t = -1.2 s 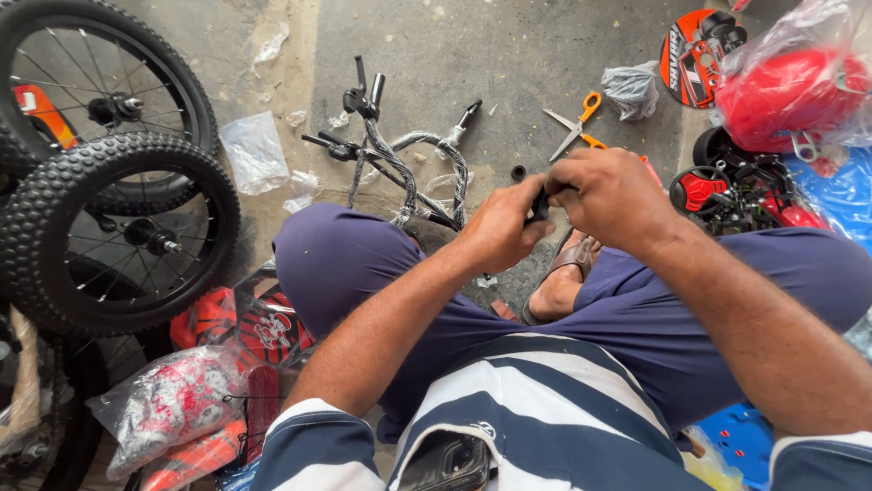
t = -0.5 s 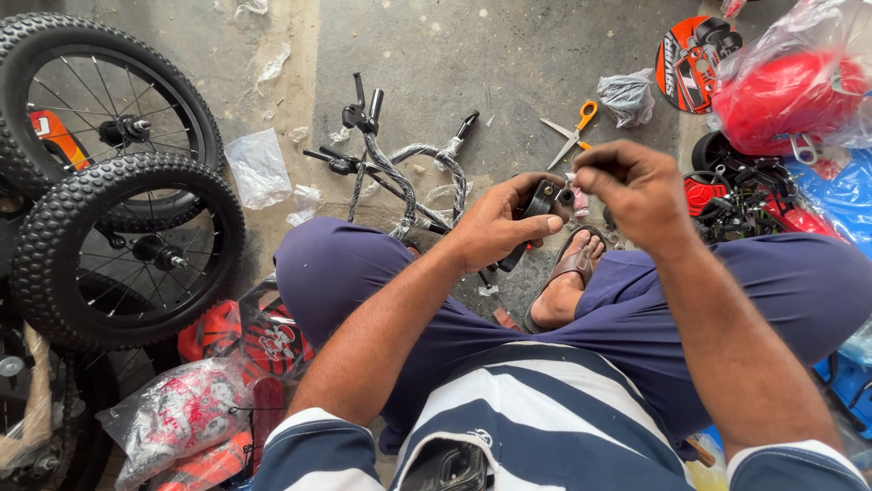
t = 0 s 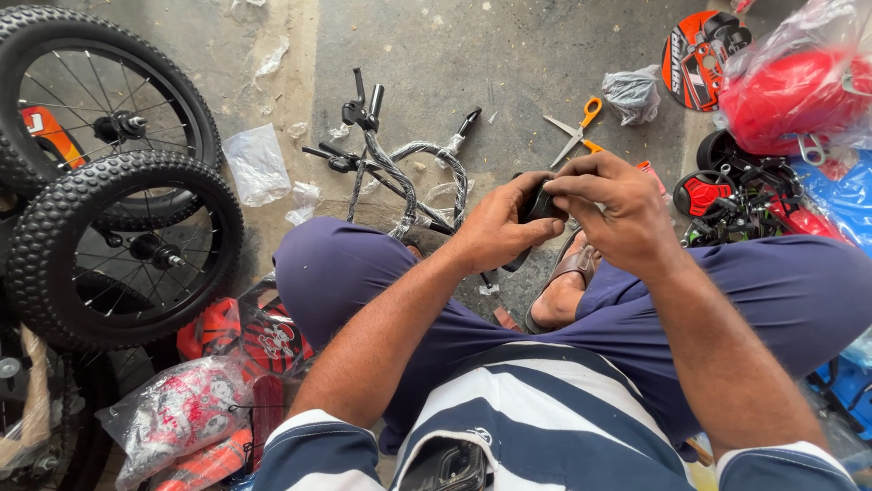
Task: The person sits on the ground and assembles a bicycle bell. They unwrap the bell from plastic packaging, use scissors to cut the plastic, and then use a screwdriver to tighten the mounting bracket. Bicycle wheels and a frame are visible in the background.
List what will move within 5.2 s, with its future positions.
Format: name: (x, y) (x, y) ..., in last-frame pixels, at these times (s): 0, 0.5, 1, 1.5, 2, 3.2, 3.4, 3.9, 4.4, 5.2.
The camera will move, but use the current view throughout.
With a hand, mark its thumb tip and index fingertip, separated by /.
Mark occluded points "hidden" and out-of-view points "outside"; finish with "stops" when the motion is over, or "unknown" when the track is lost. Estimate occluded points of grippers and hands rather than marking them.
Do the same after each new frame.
black plastic part with mounting bracket: (540, 205) (540, 202) (538, 197) (540, 200) (547, 197) (557, 211) (552, 213) (554, 210) (549, 214) (538, 198)
right hand: (561, 200)/(557, 183) (588, 184)/(588, 168) (581, 200)/(576, 189) (562, 196)/(563, 183) (592, 175)/(591, 168) (583, 210)/(583, 201) (573, 205)/(581, 197) (571, 208)/(577, 194) (568, 207)/(568, 195) (578, 190)/(579, 178)

